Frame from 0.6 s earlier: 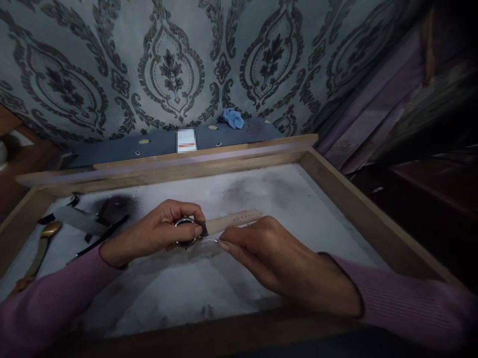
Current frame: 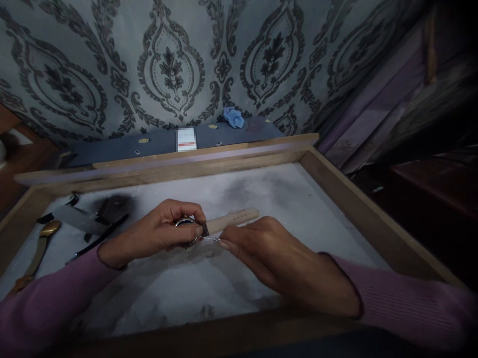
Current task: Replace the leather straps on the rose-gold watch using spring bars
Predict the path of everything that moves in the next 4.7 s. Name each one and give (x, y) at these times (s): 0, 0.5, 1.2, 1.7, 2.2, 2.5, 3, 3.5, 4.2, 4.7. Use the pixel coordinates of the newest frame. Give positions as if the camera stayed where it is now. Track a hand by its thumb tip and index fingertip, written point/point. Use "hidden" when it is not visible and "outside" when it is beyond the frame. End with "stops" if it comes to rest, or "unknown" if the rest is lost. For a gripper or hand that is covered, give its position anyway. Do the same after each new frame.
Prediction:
right hand: (221, 240)/(239, 260) (223, 243)/(241, 263) (225, 243)/(241, 264) (225, 246)/(246, 267) (225, 247)/(244, 268) (224, 245)/(243, 268) (224, 246)/(241, 267) (225, 246)/(241, 267) (224, 247)/(240, 268) (224, 249)/(238, 265)

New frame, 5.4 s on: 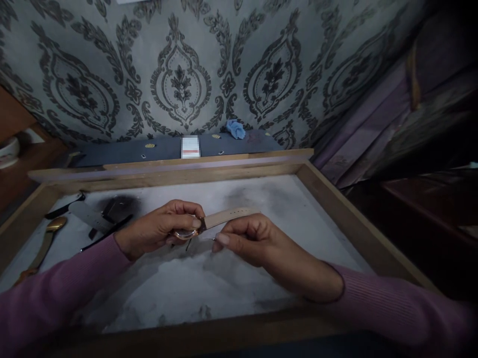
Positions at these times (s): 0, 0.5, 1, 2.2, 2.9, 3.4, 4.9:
beige leather strap: (227, 214) (226, 215) (228, 215) (227, 216) (235, 212) (234, 211) (216, 205)
left hand: (203, 226)/(200, 228) (204, 228)/(200, 232) (205, 229)/(201, 233) (207, 229)/(203, 233) (211, 226)/(207, 235) (212, 225)/(207, 233) (209, 230)/(204, 240)
right hand: (214, 236)/(216, 256) (217, 230)/(212, 248) (216, 231)/(212, 249) (219, 227)/(213, 247) (221, 231)/(222, 251) (221, 230)/(220, 248) (218, 230)/(223, 252)

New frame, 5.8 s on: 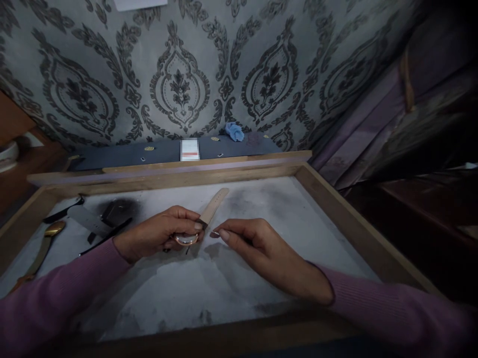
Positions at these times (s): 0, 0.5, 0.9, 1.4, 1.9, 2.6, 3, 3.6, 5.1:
rose-gold watch case: (187, 236) (187, 239) (188, 262) (182, 274) (183, 266) (176, 239) (178, 240) (186, 251) (192, 241)
beige leather strap: (214, 207) (215, 210) (220, 242) (218, 266) (217, 260) (221, 246) (222, 244) (222, 243) (219, 246)
thin metal spring bar tool: (218, 234) (228, 220) (221, 227) (219, 258) (220, 251) (224, 239) (225, 237) (228, 237) (223, 238)
left hand: (204, 230)/(200, 240) (205, 234)/(200, 244) (210, 260)/(197, 269) (204, 277)/(189, 284) (201, 281)/(189, 285) (189, 247)/(191, 245) (180, 249)/(176, 247) (191, 259)/(187, 262) (196, 243)/(205, 237)
right hand: (216, 233)/(216, 252) (228, 221)/(227, 234) (243, 240)/(222, 235) (217, 261)/(233, 278) (213, 257)/(236, 273) (219, 244)/(237, 262) (219, 243)/(236, 259) (222, 242)/(240, 258) (215, 247)/(234, 261)

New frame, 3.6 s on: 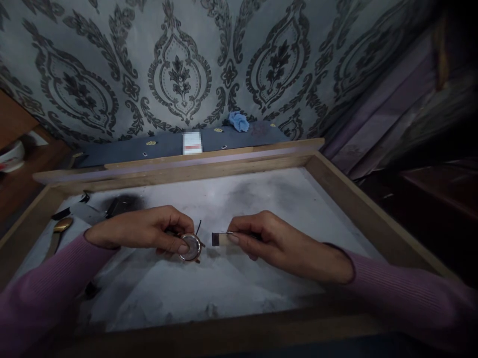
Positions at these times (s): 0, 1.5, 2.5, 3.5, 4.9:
rose-gold watch case: (190, 247) (195, 238) (194, 237) (190, 237) (189, 234)
thin metal spring bar tool: (233, 233) (227, 234) (227, 233) (223, 233) (221, 231)
left hand: (195, 255)/(191, 258) (200, 240)/(209, 233) (203, 240)/(212, 234) (202, 243)/(208, 245) (209, 237)/(205, 245)
right hand: (227, 237)/(246, 254) (219, 244)/(240, 257) (216, 241)/(238, 256) (213, 244)/(230, 255) (214, 235)/(224, 252)

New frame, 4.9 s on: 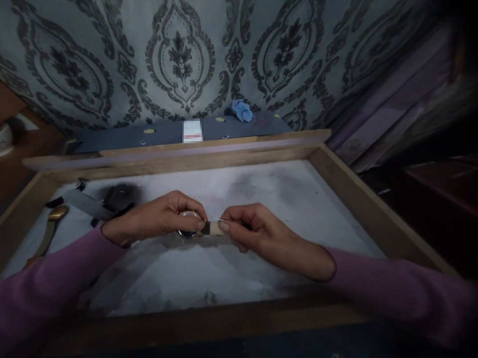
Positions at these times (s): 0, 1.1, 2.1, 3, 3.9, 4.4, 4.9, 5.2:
rose-gold watch case: (190, 224) (193, 217) (194, 212) stops
beige leather strap: (219, 228) (222, 221) (225, 215) stops
thin metal spring bar tool: (223, 221) (228, 213) (233, 209) stops
left hand: (210, 227)/(206, 235) (208, 218)/(209, 225) (200, 223)/(207, 218) (199, 221)/(207, 216) (199, 219)/(207, 216) (200, 221)/(208, 218) (200, 221)/(210, 217) (206, 218)/(214, 213)
right hand: (215, 225)/(225, 242) (221, 216)/(231, 235) (228, 213)/(238, 233) (229, 211)/(238, 232) (229, 212)/(239, 232) (228, 211)/(239, 231) (228, 214)/(236, 233) (228, 213)/(234, 232)

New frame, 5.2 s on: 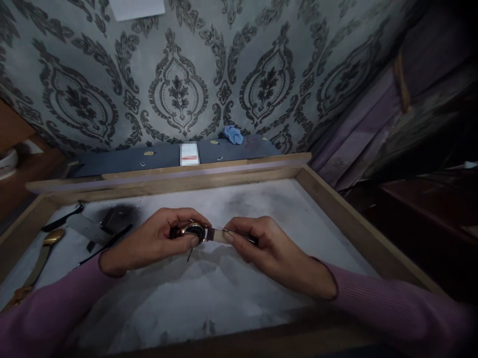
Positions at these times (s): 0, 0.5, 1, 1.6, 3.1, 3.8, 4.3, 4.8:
beige leather strap: (221, 236) (222, 237) (221, 238) (218, 240) (224, 246) stops
left hand: (202, 240)/(211, 234) (206, 231)/(208, 240) (211, 235)/(206, 239) (210, 236)/(204, 239) stops
right hand: (223, 234)/(229, 253) (223, 234)/(229, 253) (220, 238)/(225, 255) (219, 239)/(227, 257) (224, 230)/(227, 244) (223, 233)/(223, 250) stops

